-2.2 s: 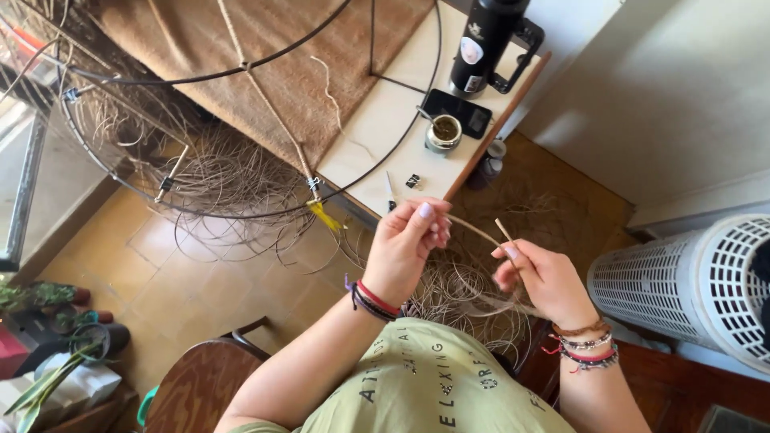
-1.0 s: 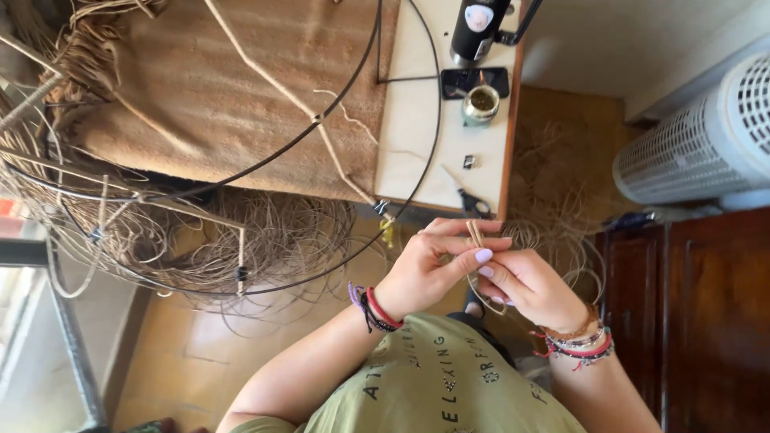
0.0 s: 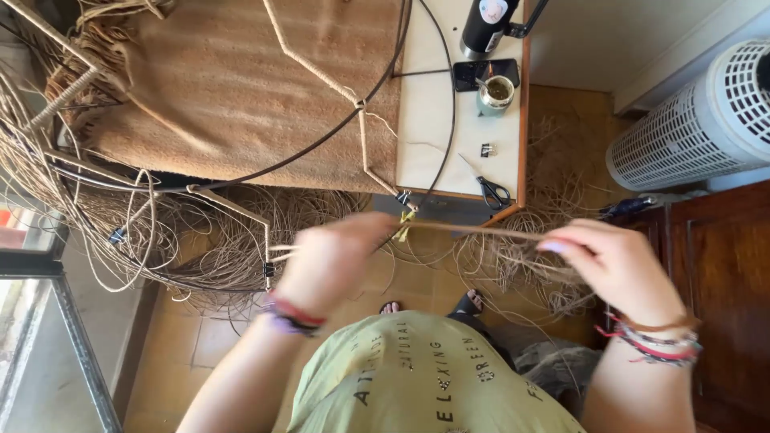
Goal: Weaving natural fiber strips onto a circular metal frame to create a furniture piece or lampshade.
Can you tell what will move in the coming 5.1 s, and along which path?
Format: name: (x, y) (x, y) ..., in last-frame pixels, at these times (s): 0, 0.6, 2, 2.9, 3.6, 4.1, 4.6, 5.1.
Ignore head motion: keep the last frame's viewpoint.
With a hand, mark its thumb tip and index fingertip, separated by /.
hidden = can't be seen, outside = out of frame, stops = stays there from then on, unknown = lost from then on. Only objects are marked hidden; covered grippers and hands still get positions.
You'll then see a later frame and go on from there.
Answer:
long tan fiber cord: (472, 230) (455, 214) (424, 218) (380, 242) (259, 245) (222, 242) (214, 243) (208, 244)
left hand: (365, 247)/(389, 223) (343, 256)/(366, 231) (337, 257)/(329, 243) (347, 288)/(346, 271) (173, 288)/(181, 287) (170, 268)/(172, 266) (188, 265)/(187, 260) (198, 259)/(195, 247)
right hand: (549, 250)/(536, 245) (529, 225)/(516, 224) (494, 222)/(486, 220) (424, 224)/(420, 230) (337, 225)/(333, 227) (279, 236)/(277, 243) (240, 237)/(240, 243) (220, 240)/(224, 247)

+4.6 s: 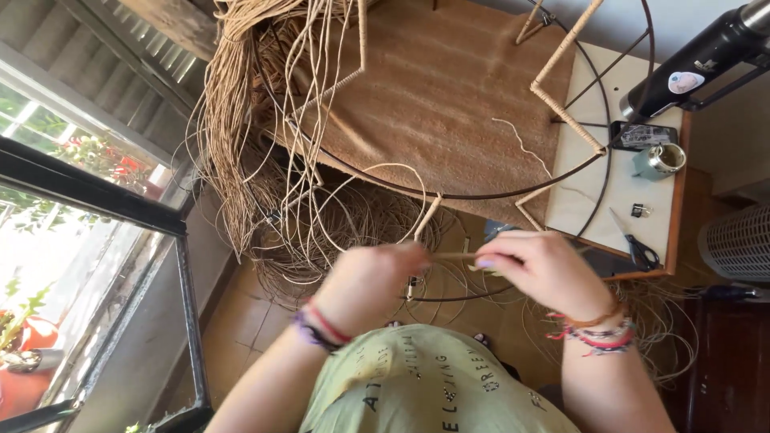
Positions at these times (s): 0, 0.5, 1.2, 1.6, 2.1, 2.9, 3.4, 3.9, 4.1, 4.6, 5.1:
long tan fiber cord: (451, 256) (452, 257) (450, 260) (457, 261) (470, 214) outside outside outside outside outside outside
left hand: (420, 271)/(415, 265) (444, 269)/(434, 256) (432, 266)/(424, 274) (435, 258)/(427, 270) (456, 219)/(447, 227) (543, 19)/outside (530, 3)/(519, 14) outside outside (586, 28)/(581, 15) (580, 47)/(566, 46)
right hand: (484, 256)/(478, 262) (468, 255)/(466, 263) (465, 261)/(460, 264) (481, 267)/(474, 266) (496, 220)/(494, 215) outside outside (581, 59)/(570, 55) (604, 25)/(604, 43) (584, 33)/(577, 24) (571, 59)/(561, 63)

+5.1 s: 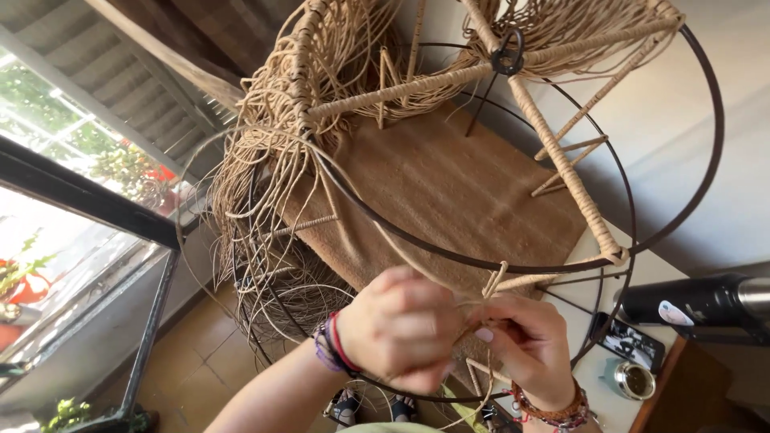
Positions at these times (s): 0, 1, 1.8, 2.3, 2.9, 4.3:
long tan fiber cord: (491, 286) (477, 295) (477, 291) (477, 284) (477, 287) (471, 292)
left hand: (448, 359)/(453, 338) (426, 316)/(416, 321) (373, 299)/(405, 269) (457, 303)/(458, 279) (419, 301)/(416, 300) (400, 303)/(379, 316)
right hand: (477, 328)/(471, 324) (477, 315)/(470, 316) (485, 308)/(476, 304) (481, 309)/(470, 302) (484, 304)/(474, 297) (480, 312)/(469, 311)

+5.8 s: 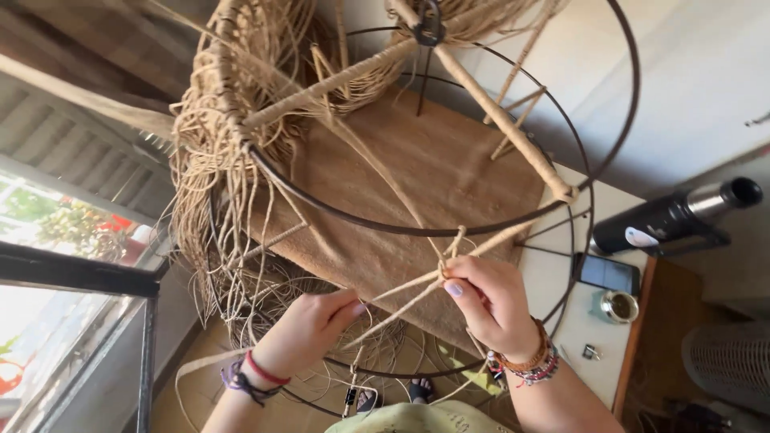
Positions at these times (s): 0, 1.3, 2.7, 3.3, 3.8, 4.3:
long tan fiber cord: (443, 272) (441, 268) (445, 240) (439, 246) (434, 247) (419, 257)
left hand: (372, 308)/(367, 319) (408, 299)/(410, 295) (314, 150)/(340, 223) (331, 217)/(346, 264) (294, 118)/(334, 211) (319, 379)/(365, 371)
right hand: (449, 281)/(443, 286) (447, 276)/(444, 285) (465, 269)/(458, 254) (446, 271)/(440, 282) (457, 280)/(440, 275) (429, 290)/(403, 281)

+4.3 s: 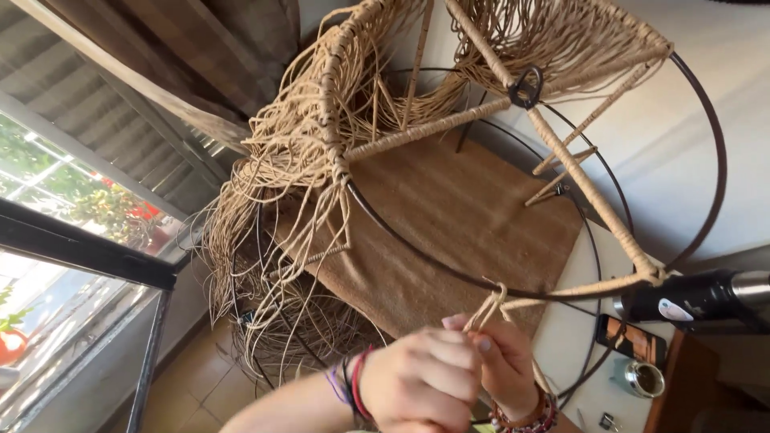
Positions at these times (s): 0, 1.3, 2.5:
long tan fiber cord: (488, 307) (418, 382) (290, 304)
left hand: (422, 432)/(438, 421) (402, 213)/(434, 215) (121, 236)/(111, 263)
right hand: (480, 337)/(452, 322) (437, 383)/(427, 349) (310, 301)/(298, 308)

